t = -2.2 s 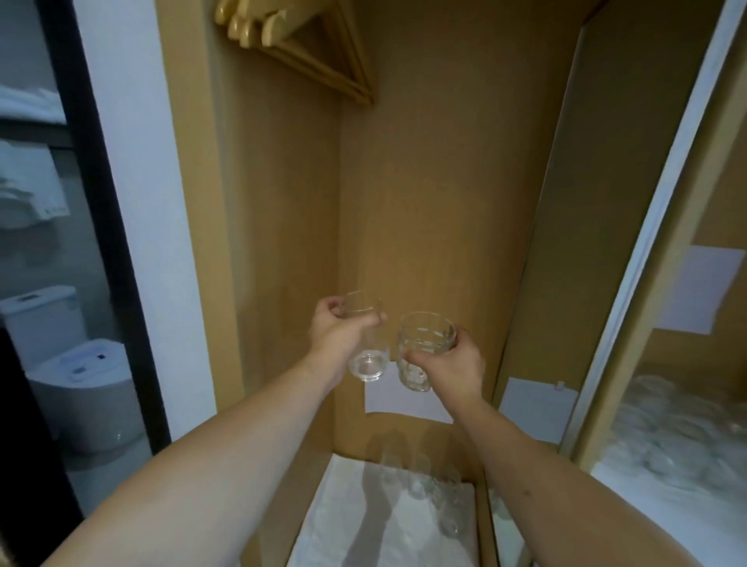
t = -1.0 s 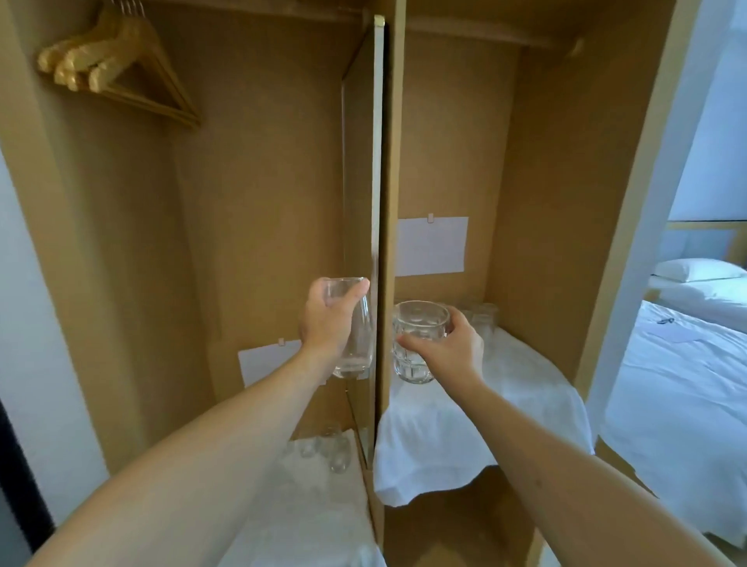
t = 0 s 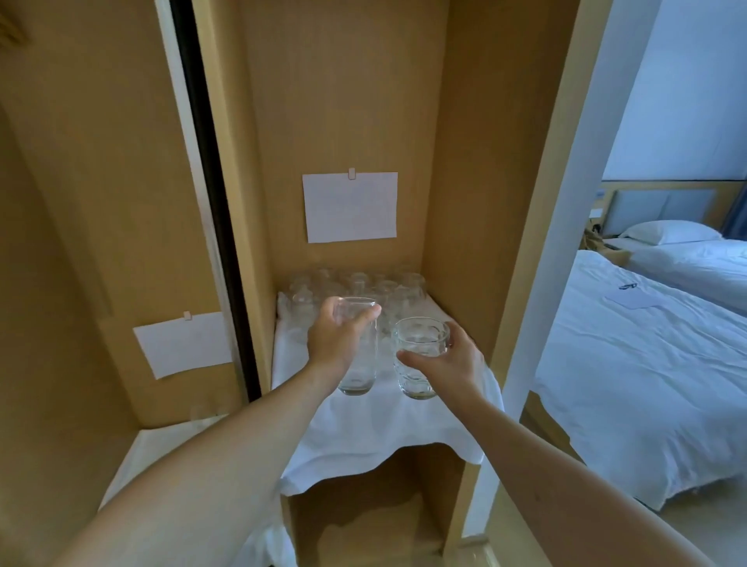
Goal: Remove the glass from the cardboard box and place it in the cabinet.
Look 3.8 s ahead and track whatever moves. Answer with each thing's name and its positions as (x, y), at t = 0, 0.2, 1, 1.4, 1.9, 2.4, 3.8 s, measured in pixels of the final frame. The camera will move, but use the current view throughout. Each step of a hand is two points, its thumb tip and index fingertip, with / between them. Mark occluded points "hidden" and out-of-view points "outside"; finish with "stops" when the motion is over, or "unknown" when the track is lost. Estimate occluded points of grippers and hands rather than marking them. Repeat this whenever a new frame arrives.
tall clear glass tumbler: (356, 346) (358, 337) (371, 327) (375, 325) (349, 329) (352, 330) (384, 323)
patterned glass mug with handle: (420, 357) (423, 349) (412, 343) (414, 343) (392, 365) (401, 347) (435, 324)
left hand: (378, 302)/(350, 297) (374, 300)/(349, 301) (384, 314)/(358, 308) (390, 316)/(361, 309) (365, 320)/(335, 313) (369, 319)/(340, 314) (400, 314)/(373, 305)
right hand: (399, 350)/(436, 322) (401, 341)/(440, 316) (392, 335)/(419, 325) (404, 330)/(428, 326) (393, 331)/(395, 350) (412, 332)/(403, 354) (418, 314)/(441, 299)

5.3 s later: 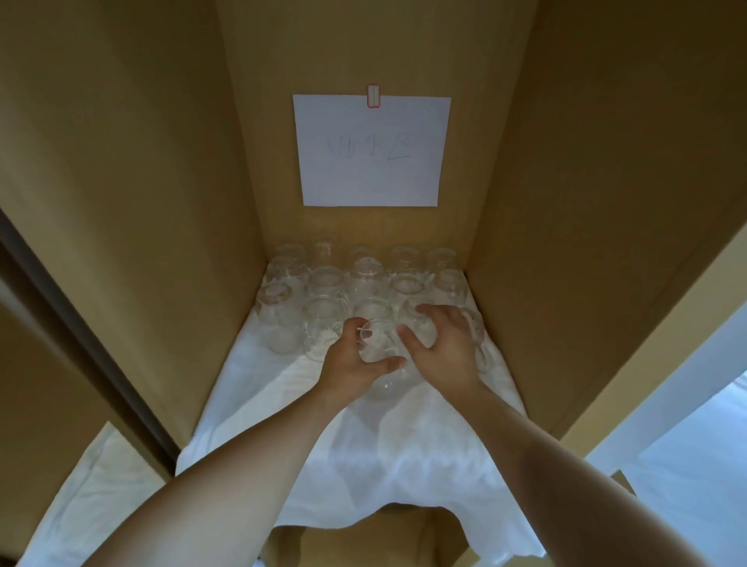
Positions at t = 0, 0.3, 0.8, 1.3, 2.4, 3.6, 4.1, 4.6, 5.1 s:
tall clear glass tumbler: (382, 354) (375, 365) (334, 356) (268, 333) (263, 340) stops
left hand: (409, 361)/(373, 323) (362, 383)/(344, 349) (314, 346)/(313, 341) (285, 345)/(260, 312) (278, 350)/(276, 303) (287, 458)/(264, 388) outside/(168, 496) outside outside
right hand: (399, 328)/(420, 307) (353, 363)/(380, 314) (350, 347)/(367, 336) (346, 387)/(359, 350) (325, 400)/(338, 369) (367, 474)/(385, 397) (249, 564)/(275, 461) outside/(83, 504) outside

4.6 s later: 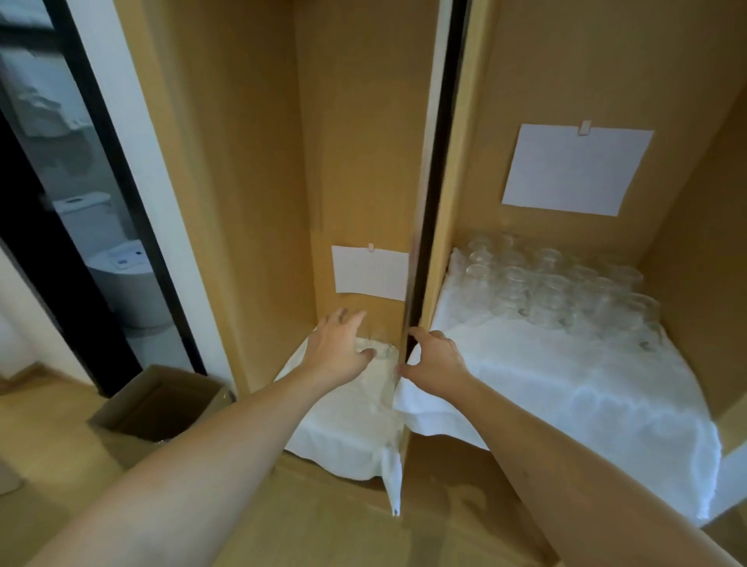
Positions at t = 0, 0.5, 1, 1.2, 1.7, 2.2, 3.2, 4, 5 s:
tall clear glass tumbler: hidden hidden (380, 342) (380, 342) (380, 342) (380, 342) (380, 342) (366, 333) (325, 239)
tall clear glass tumbler: hidden hidden hidden hidden hidden (396, 353) (396, 353) (385, 344) (356, 245)
left hand: (374, 345)/(361, 307) (310, 332)/(303, 300) (320, 326)/(314, 301) (333, 318)/(329, 297) (341, 316)/(336, 297) (355, 323)/(350, 311) (381, 339)/(376, 326) (370, 328)/(362, 319) (329, 220)/(316, 218)
right hand: (396, 365)/(411, 330) (321, 354)/(346, 323) (333, 338)/(354, 319) (345, 330)/(363, 316) (356, 326)/(376, 323) (365, 340)/(384, 340) (386, 356)/(412, 358) (374, 348)/(395, 349) (346, 238)/(368, 236)

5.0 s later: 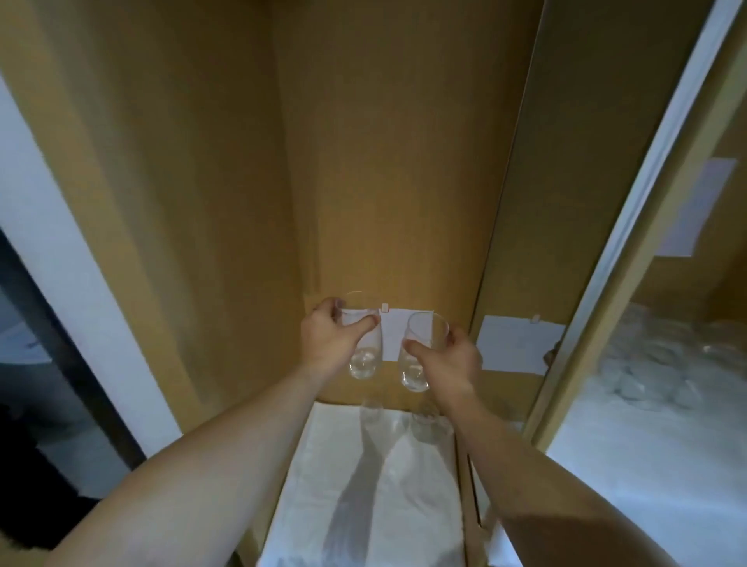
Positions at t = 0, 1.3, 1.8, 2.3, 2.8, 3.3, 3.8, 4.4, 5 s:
tall clear glass tumbler: (362, 334) (539, 415) outside outside (710, 427) (666, 415) (649, 414) (659, 404) (650, 392)
tall clear glass tumbler: (423, 351) outside outside outside outside outside (730, 419) (727, 423) (731, 425)
left hand: (376, 317)/(349, 310) (634, 352)/(539, 330) outside outside outside/(702, 369) (707, 400)/(645, 375) (693, 440)/(629, 395) (687, 444)/(631, 393) (645, 416)/(643, 387)
right hand: (405, 341)/(430, 329) outside outside outside outside (731, 398)/outside (698, 439)/(720, 402) (701, 456)/(710, 431) (701, 455)/(713, 430)

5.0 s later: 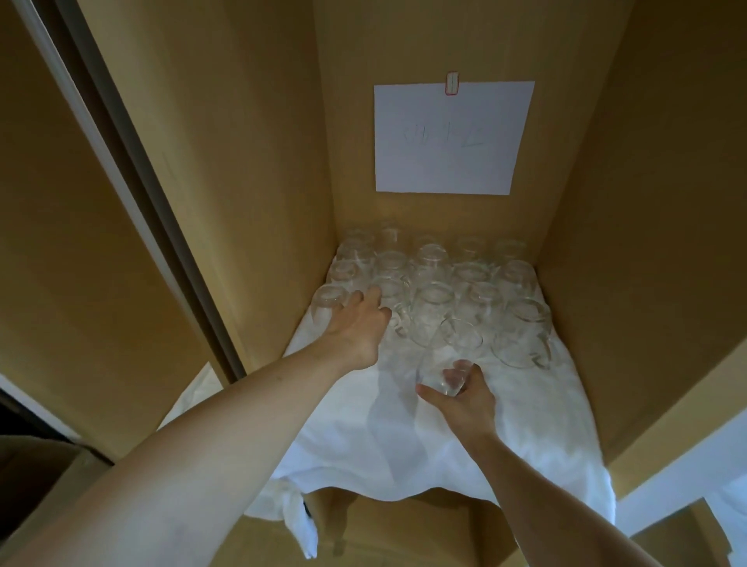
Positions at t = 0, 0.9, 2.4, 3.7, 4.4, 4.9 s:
tall clear glass tumbler: (449, 359) (458, 347) (423, 340) stops
left hand: (357, 348)/(374, 322) (364, 335)/(388, 297) (386, 321)/(393, 274) (282, 465)/(274, 370) (81, 407)/(91, 343) (60, 381)/(71, 330)
right hand: (415, 385)/(450, 364) (440, 372)/(471, 315) (401, 342)/(425, 277) (299, 509)/(351, 395) (82, 451)/(152, 367) (75, 410)/(137, 352)

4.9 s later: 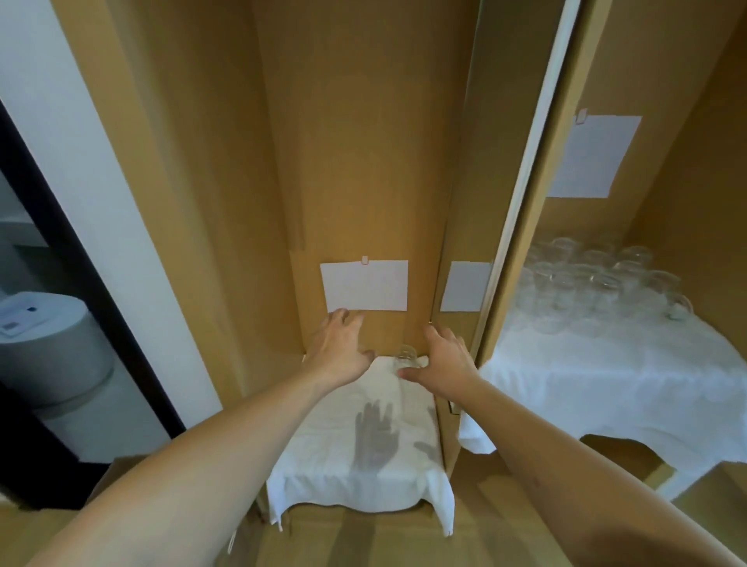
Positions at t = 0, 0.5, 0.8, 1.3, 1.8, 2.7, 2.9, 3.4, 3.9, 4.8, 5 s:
tall clear glass tumbler: hidden (358, 355) (358, 355) (358, 355) (358, 355) (352, 355) (346, 344) (328, 307) (318, 268) (362, 187) (416, 193)
patterned glass mug with handle: (406, 358) (406, 358) (406, 358) (406, 358) (406, 358) (394, 361) (386, 348) (368, 313) (362, 272) (435, 225) (510, 230)
left hand: (377, 347)/(362, 308) (361, 327)/(350, 303) (359, 321)/(348, 303) (357, 335)/(344, 323) (363, 349)/(348, 334) (360, 348)/(348, 337) (355, 337)/(341, 328) (342, 301)/(325, 291) (330, 255)/(307, 243) (390, 141)/(357, 136) (467, 139)/(425, 133)
right hand: (396, 370)/(420, 322) (376, 340)/(396, 317) (371, 336)/(392, 323) (371, 349)/(395, 341) (385, 361)/(410, 343) (377, 365)/(404, 351) (371, 354)/(396, 338) (352, 316)/(374, 303) (343, 276)/(383, 246) (404, 210)/(472, 171) (492, 209)/(557, 169)

